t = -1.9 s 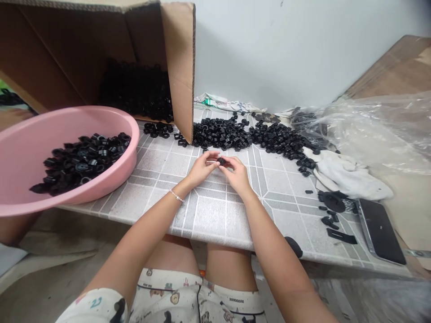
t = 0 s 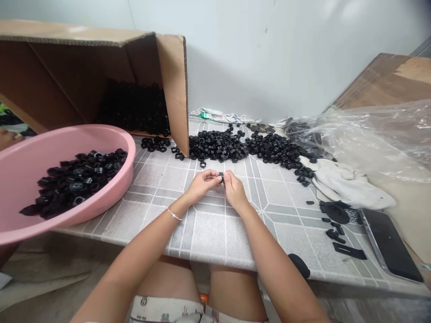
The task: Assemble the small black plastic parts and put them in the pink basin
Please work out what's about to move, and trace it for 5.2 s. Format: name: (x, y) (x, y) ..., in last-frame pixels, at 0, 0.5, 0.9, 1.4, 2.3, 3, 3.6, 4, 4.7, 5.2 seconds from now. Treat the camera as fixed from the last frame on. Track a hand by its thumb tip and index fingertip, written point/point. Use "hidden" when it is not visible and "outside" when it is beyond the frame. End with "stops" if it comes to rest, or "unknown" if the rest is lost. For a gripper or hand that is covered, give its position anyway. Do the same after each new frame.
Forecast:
black plastic ring with insert: (222, 177) (222, 178) (222, 179) (220, 176) (175, 144) hidden hidden hidden hidden hidden
black plastic ring: (203, 164) (203, 164) (203, 164) (203, 164) (203, 164) (201, 162) (207, 172) (212, 178) (211, 178) (215, 176)
small black plastic insert: hidden hidden hidden hidden hidden hidden (305, 181) (224, 170) (214, 176) (216, 175)
left hand: (223, 179)/(219, 178) (224, 181)/(220, 176) (223, 179)/(220, 182) (223, 177)/(219, 179) (175, 150)/(177, 142) (201, 172)/(205, 167) (207, 175)/(209, 168) (213, 180)/(215, 171) (214, 182)/(213, 176) (219, 181)/(215, 177)
right hand: (224, 173)/(223, 183) (227, 170)/(223, 185) (224, 173)/(224, 185) (230, 169)/(224, 179) (227, 169)/(221, 176) (213, 180)/(215, 188) (302, 183)/(305, 179) (227, 173)/(228, 168) (216, 179)/(213, 173) (218, 177)/(217, 175)

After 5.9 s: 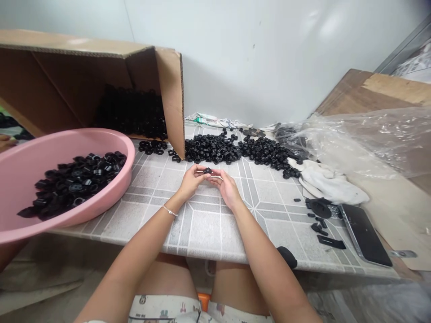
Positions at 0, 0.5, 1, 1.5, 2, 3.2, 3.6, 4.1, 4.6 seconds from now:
black plastic ring: (207, 170) (209, 173) (208, 174) (210, 179) (209, 180) (213, 177) (117, 145) hidden hidden
small black plastic insert: (208, 170) (210, 173) (209, 174) (211, 178) (209, 180) (214, 177) (118, 147) hidden hidden
black plastic ring: (176, 159) (176, 159) (176, 159) (176, 159) (176, 159) (176, 159) (176, 159) (177, 158) (212, 177)
left hand: (212, 176)/(206, 171) (213, 178)/(206, 172) (213, 179)/(207, 173) (210, 173)/(208, 182) (211, 175)/(209, 186) (217, 182)/(211, 179) (121, 145)/(131, 145) (182, 166)/(184, 164) (210, 181)/(217, 179)
right hand: (223, 168)/(213, 172) (221, 170)/(218, 174) (226, 168)/(215, 175) (212, 176)/(211, 178) (210, 178)/(211, 187) (218, 171)/(213, 181) (203, 179)/(202, 185) (235, 168)/(234, 170) unknown

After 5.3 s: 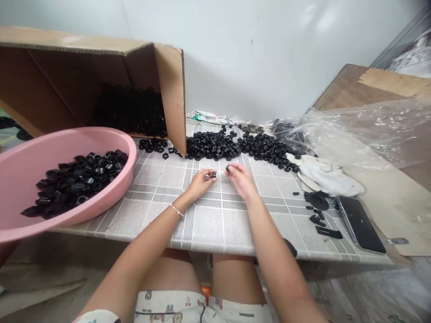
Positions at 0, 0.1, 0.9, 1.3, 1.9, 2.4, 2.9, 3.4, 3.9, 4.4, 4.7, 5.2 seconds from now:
black plastic ring: (212, 175) (213, 176) (214, 176) (215, 176) (218, 178) (216, 175) (215, 174) (216, 177) (220, 179) (210, 163) (127, 140) hidden
small black plastic insert: (228, 168) (223, 175) (217, 176) (217, 175) (219, 179) (218, 175) (216, 174) (217, 176) (220, 179) (210, 163) (125, 140) hidden
left hand: (216, 180)/(217, 173) (216, 180)/(217, 174) (218, 180)/(217, 175) (217, 175)/(217, 176) (220, 180)/(218, 178) (216, 176)/(214, 173) (216, 175)/(213, 172) (217, 174)/(216, 178) (220, 178)/(220, 178) (210, 166)/(208, 161) (126, 140)/(134, 136) (117, 142)/(128, 138)
right hand: (230, 167)/(231, 166) (224, 172)/(223, 170) (217, 179)/(217, 177) (216, 178)/(219, 177) (221, 173)/(222, 185) (224, 172)/(222, 176) (226, 171)/(222, 175) (219, 176)/(219, 179) (221, 176)/(223, 183) (225, 171)/(220, 176) (218, 172)/(215, 177) (215, 175)/(211, 182)

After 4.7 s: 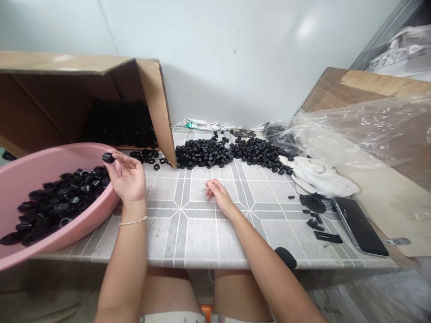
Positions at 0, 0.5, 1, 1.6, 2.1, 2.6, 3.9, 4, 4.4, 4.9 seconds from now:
black plastic ring: hidden hidden hidden (199, 171) (202, 189) (202, 187) (200, 184) (200, 185) stops
small black plastic insert: hidden hidden hidden hidden (275, 170) (226, 166) (204, 183) stops
left hand: (110, 157)/(118, 152) (101, 160)/(111, 155) (202, 178)/(205, 172) (197, 174)/(203, 172) (205, 194)/(206, 187) (207, 191)/(203, 185) (202, 187)/(200, 182) (202, 188)/(200, 182) (206, 192)/(205, 187) (206, 190)/(204, 185)
right hand: (209, 182)/(208, 187) (206, 185)/(204, 192) (199, 193)/(201, 196) (200, 192)/(202, 195) (274, 169)/(275, 168) (226, 169)/(231, 166) (204, 188)/(203, 182) (203, 188)/(204, 183) (205, 188)/(209, 190) (206, 186)/(207, 187)

